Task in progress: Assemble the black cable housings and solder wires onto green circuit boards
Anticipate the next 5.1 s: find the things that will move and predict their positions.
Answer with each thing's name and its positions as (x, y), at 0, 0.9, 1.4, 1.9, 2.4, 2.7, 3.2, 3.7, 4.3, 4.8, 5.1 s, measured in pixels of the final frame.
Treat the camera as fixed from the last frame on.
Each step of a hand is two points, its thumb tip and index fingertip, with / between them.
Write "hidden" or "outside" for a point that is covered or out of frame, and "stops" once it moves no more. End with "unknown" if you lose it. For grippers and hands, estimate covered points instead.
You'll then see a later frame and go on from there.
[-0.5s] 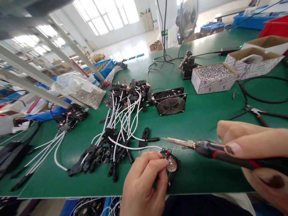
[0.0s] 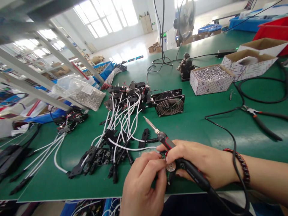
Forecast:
black and red soldering iron: (176, 154) (176, 153) (213, 135) (232, 188) (219, 184) (218, 184) (232, 172) (185, 156) (191, 143) (197, 135) (202, 127)
black housing with circuit board and white cable: (169, 165) (167, 166) (168, 165) (168, 165) (168, 164) (168, 165) (168, 165) (168, 165) (144, 174) hidden (166, 132)
left hand: (160, 166)/(169, 167) (159, 176)/(170, 177) (159, 178)/(172, 180) (159, 179)/(171, 179) (159, 179)/(171, 179) (159, 178)/(171, 178) (159, 177)/(171, 178) (160, 177)/(172, 177) (164, 182)/(146, 139) outside (176, 139)/(167, 121)
right hand: (179, 175)/(168, 166) (176, 174)/(169, 168) (210, 163)/(203, 154) unknown

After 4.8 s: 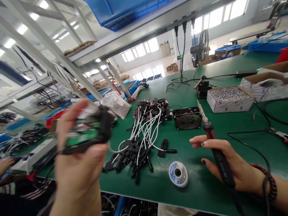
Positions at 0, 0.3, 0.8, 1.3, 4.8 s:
black and red soldering iron: (216, 149) (221, 141) (218, 140) (226, 124) hidden
black housing with circuit board and white cable: (86, 129) (186, 140) stops
large pile of black housings with white cables: (144, 132) (144, 132) (144, 127) (144, 127) (163, 136)
small bunch of black housings with white cables: (102, 130) (102, 130) (102, 130) (102, 130) (64, 145)
left hand: (108, 138)/(86, 101) (194, 152)/(185, 133) (151, 150)/(155, 150) (154, 142)/(152, 146) (91, 136)/(87, 132)
right hand: (207, 160)/(203, 148) (209, 150)/(208, 138) (209, 150)/(206, 141) (212, 128)/(214, 117) unknown

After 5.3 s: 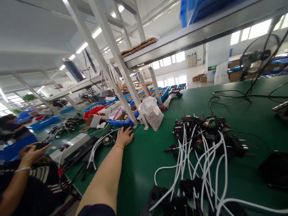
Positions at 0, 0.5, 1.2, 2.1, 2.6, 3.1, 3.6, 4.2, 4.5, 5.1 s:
black housing with circuit board and white cable: outside outside outside outside (268, 195) (272, 153) stops
large pile of black housings with white cables: (198, 162) (181, 155) (172, 147) (161, 146) (168, 152) stops
left hand: (133, 135)/(131, 131) (173, 137)/(175, 130) (189, 145)/(205, 138) (205, 157)/(202, 154) (208, 161)/(202, 173) (204, 139)/(198, 142) (161, 111)/(158, 113) outside unknown

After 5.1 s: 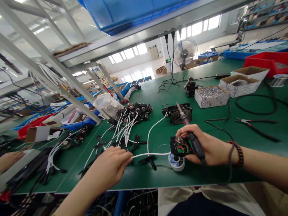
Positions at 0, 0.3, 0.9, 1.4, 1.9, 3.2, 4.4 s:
black and red soldering iron: (191, 137) (185, 145) (184, 148) (185, 148) (193, 142) (202, 142) (211, 137)
black housing with circuit board and white cable: (181, 146) (175, 154) (174, 156) (174, 155) (174, 152) stops
thin solder wire: (161, 146) (161, 146) (159, 151) (159, 156) (163, 146) (160, 152) (160, 151)
left hand: (130, 160)/(131, 164) (149, 152)/(150, 156) (150, 145)/(152, 154) (154, 155)/(158, 163) (164, 157)/(168, 158) (154, 155)/(155, 157) (154, 154)/(154, 160)
right hand: (188, 154)/(182, 133) (182, 164)/(176, 144) (181, 166)/(175, 146) (182, 166)/(175, 146) (184, 161)/(182, 141) (194, 149)/(189, 142) (202, 138)/(198, 140)

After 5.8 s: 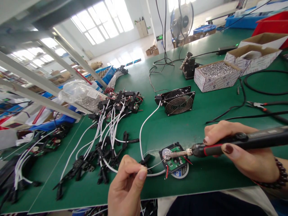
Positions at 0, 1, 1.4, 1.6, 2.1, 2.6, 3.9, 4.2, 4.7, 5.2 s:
black and red soldering iron: (230, 145) (230, 145) (224, 140) (204, 137) (185, 149) (186, 152) (216, 146) (226, 156) (225, 161) (222, 158)
thin solder wire: (154, 166) (156, 163) (150, 168) (155, 140) stops
left hand: (144, 167)/(144, 175) (147, 165)/(147, 173) (142, 167)/(142, 177) (138, 172)/(138, 167) (157, 170)/(163, 168) (160, 168)/(159, 166) (167, 163)/(164, 173) stops
right hand: (222, 146)/(209, 149) (219, 147)/(208, 148) (228, 140)/(212, 135) (193, 146)/(186, 140) (181, 169)/(176, 151) (181, 174)/(175, 153) (203, 159)/(192, 144) (251, 156)/(229, 157) (229, 158)/(221, 163) (219, 155)/(215, 163)

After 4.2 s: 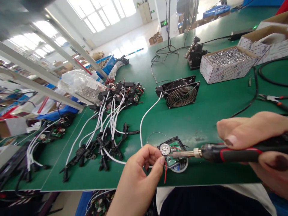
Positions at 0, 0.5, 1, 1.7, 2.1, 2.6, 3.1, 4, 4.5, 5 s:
black and red soldering iron: (230, 154) (228, 158) (225, 156) (226, 154) (226, 156) (224, 156) (221, 132) (200, 146) (228, 124) (282, 82)
right hand: (262, 156)/(233, 154) (234, 156)/(223, 160) (222, 152)/(216, 159) (239, 150)/(225, 154) (231, 154)/(221, 158) (225, 154)/(217, 159) (242, 139)/(223, 131) (187, 151)/(177, 141) unknown

